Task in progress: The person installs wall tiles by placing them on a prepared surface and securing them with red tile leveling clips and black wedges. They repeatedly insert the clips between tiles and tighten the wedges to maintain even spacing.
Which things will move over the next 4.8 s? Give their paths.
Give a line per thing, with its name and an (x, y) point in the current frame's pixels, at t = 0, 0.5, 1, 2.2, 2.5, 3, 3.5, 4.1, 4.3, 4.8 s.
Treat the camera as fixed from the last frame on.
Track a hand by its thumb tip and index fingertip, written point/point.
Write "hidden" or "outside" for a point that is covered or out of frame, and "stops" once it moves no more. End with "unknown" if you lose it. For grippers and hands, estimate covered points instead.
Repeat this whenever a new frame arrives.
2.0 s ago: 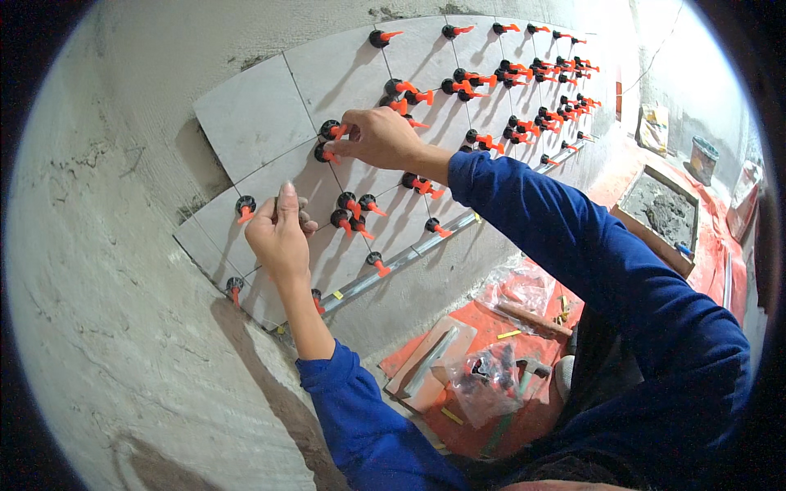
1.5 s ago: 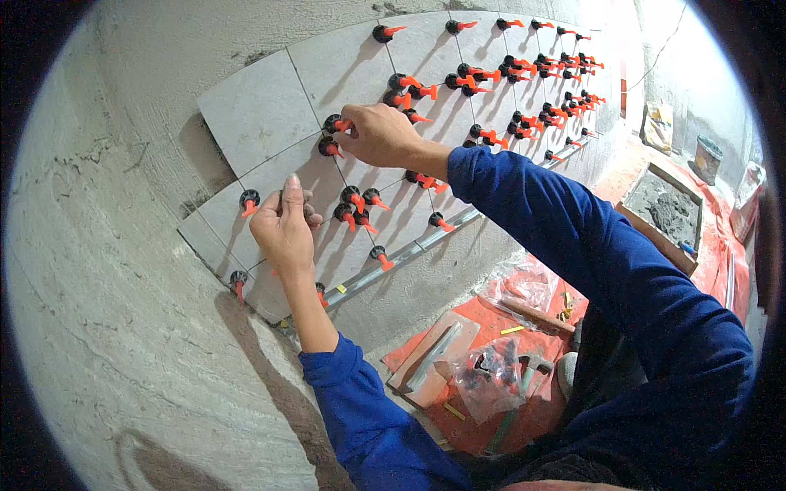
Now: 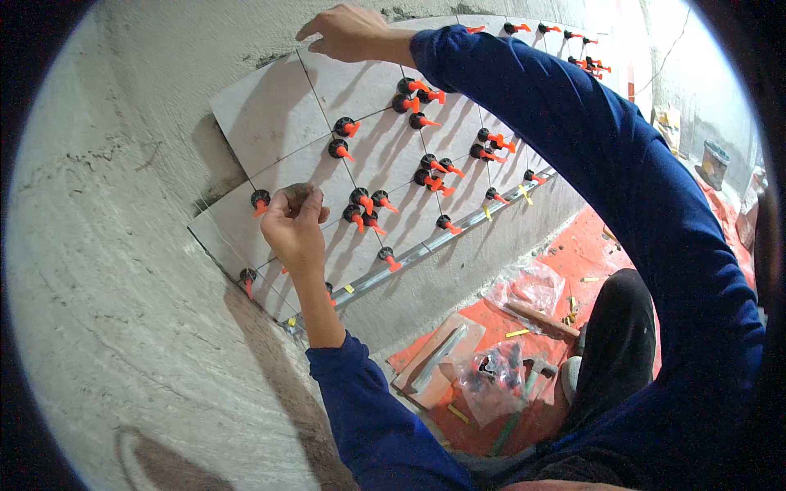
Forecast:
left hand: (316, 190)/(311, 190) (313, 195)/(309, 194) (314, 195)/(309, 194) (303, 201)/(290, 170) (300, 188)/(280, 142) (306, 185)/(287, 135) (302, 193)/(304, 128) (287, 186)/(310, 123) (282, 186)/(304, 127) (291, 184)/(309, 127)
right hand: (316, 49)/(306, 38) (305, 32)/(307, 35) (303, 32)/(308, 33) (527, 282)/(531, 275) (540, 284)/(539, 279) (530, 296)/(523, 291) (535, 322)/(521, 314) (549, 325)/(526, 325) (550, 315)/(539, 314) (536, 326)/(508, 322)

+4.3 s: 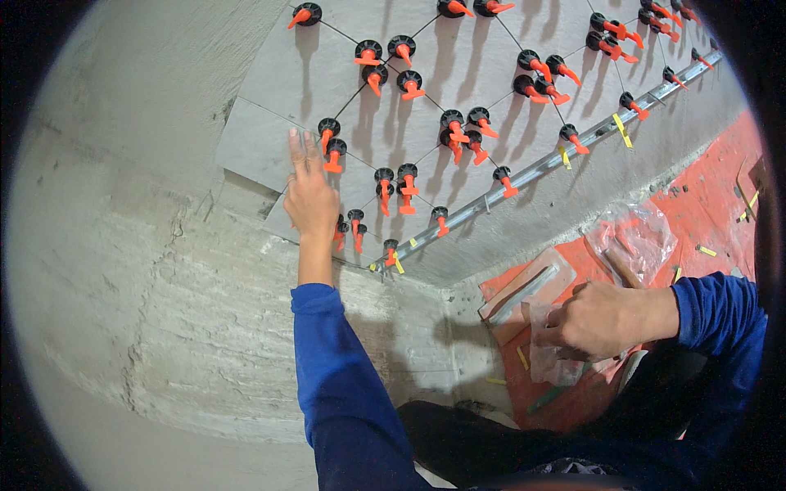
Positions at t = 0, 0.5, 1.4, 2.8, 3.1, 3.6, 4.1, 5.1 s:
left hand: (317, 183)/(306, 132) (324, 179)/(313, 127) (339, 176)/(318, 136) (352, 199)/(346, 191) (360, 190)/(366, 202) (369, 193)/(360, 182) (348, 188)/(366, 198) (479, 224)/(468, 183)
right hand: (573, 346)/(568, 334) (561, 345)/(536, 328) (558, 336)/(538, 321) (566, 335)/(565, 327) (559, 339)/(559, 333) (564, 334)/(560, 327) (484, 223)/(472, 217) (462, 210)/(468, 195)

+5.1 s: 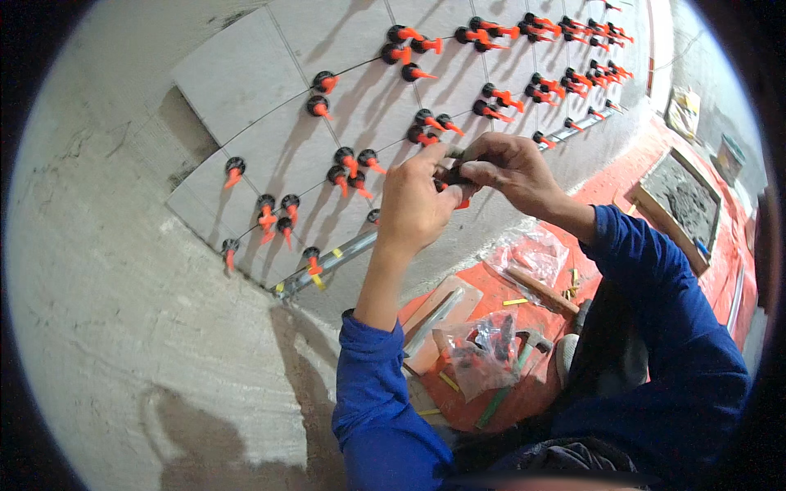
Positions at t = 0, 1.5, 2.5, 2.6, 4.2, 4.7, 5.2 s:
black and red tile leveler: (457, 178) (445, 154) (299, 91) (299, 89) hidden hidden hidden
left hand: (466, 192)/(459, 155) (418, 158)/(413, 140) (306, 123)/(285, 98) (307, 122)/(285, 97) (293, 137)/(269, 143) unknown
right hand: (466, 167)/(461, 163) (459, 184)/(455, 158) (315, 70)/(331, 63) (317, 69)/(333, 62) (400, 192)/(394, 178) (525, 344)/(521, 340) (473, 352)/(473, 349)

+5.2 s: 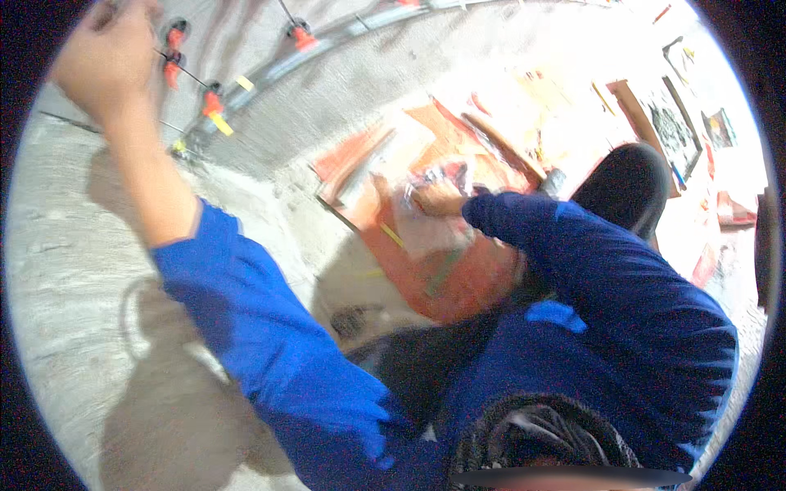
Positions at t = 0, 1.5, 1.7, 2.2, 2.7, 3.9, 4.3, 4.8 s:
black and red tile leveler: hidden (419, 129) (382, 2) outside outside outside hidden hidden
right hand: (421, 204)/(421, 200) (429, 131)/(422, 133) outside/(412, 4) outside outside outside unknown

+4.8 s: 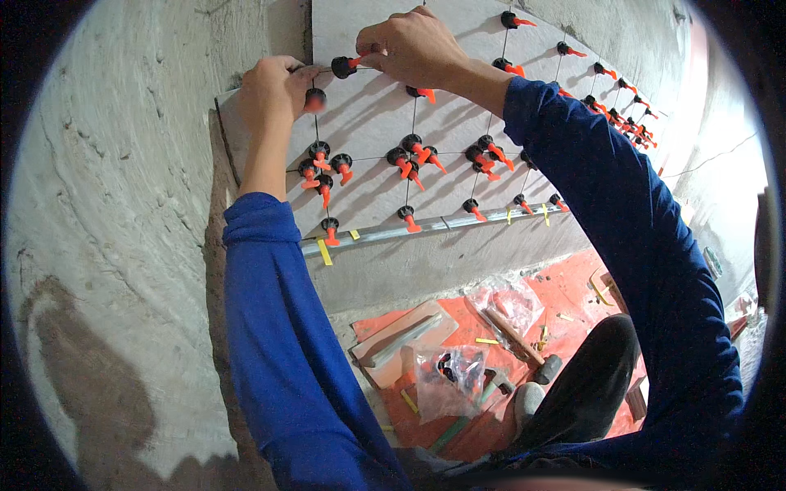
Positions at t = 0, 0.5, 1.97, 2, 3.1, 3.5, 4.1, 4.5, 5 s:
black and red tile leveler: (346, 66) (342, 67) (328, 78) (328, 78) (324, 76) (330, 73) stops
left hand: (317, 66)/(301, 72) (314, 67)/(302, 70) (312, 91)/(307, 73) (317, 92)/(312, 74) (332, 84)/(310, 71) (335, 86)/(318, 75) (332, 81)/(323, 71) stops
right hand: (362, 57)/(368, 54) (366, 62)/(361, 61) (431, 158)/(418, 139) (446, 192)/(435, 175) (508, 197)/(502, 175) (363, 80)/(355, 61) (340, 81)/(346, 77) (340, 87)/(335, 66) (335, 87)/(362, 73)

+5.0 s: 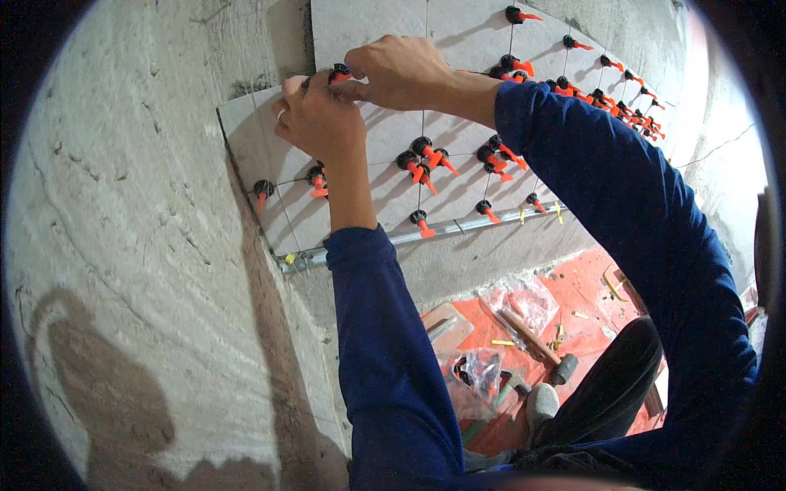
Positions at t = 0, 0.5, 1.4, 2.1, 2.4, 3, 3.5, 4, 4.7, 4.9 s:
right hand: (340, 92)/(367, 75) (351, 84)/(333, 74) (340, 96)/(334, 78) (342, 85)/(351, 70) (344, 92)/(351, 72) (349, 92)/(352, 74) (345, 90)/(345, 77) (341, 97)/(346, 83) (354, 84)/(332, 85) (362, 82)/(337, 77)

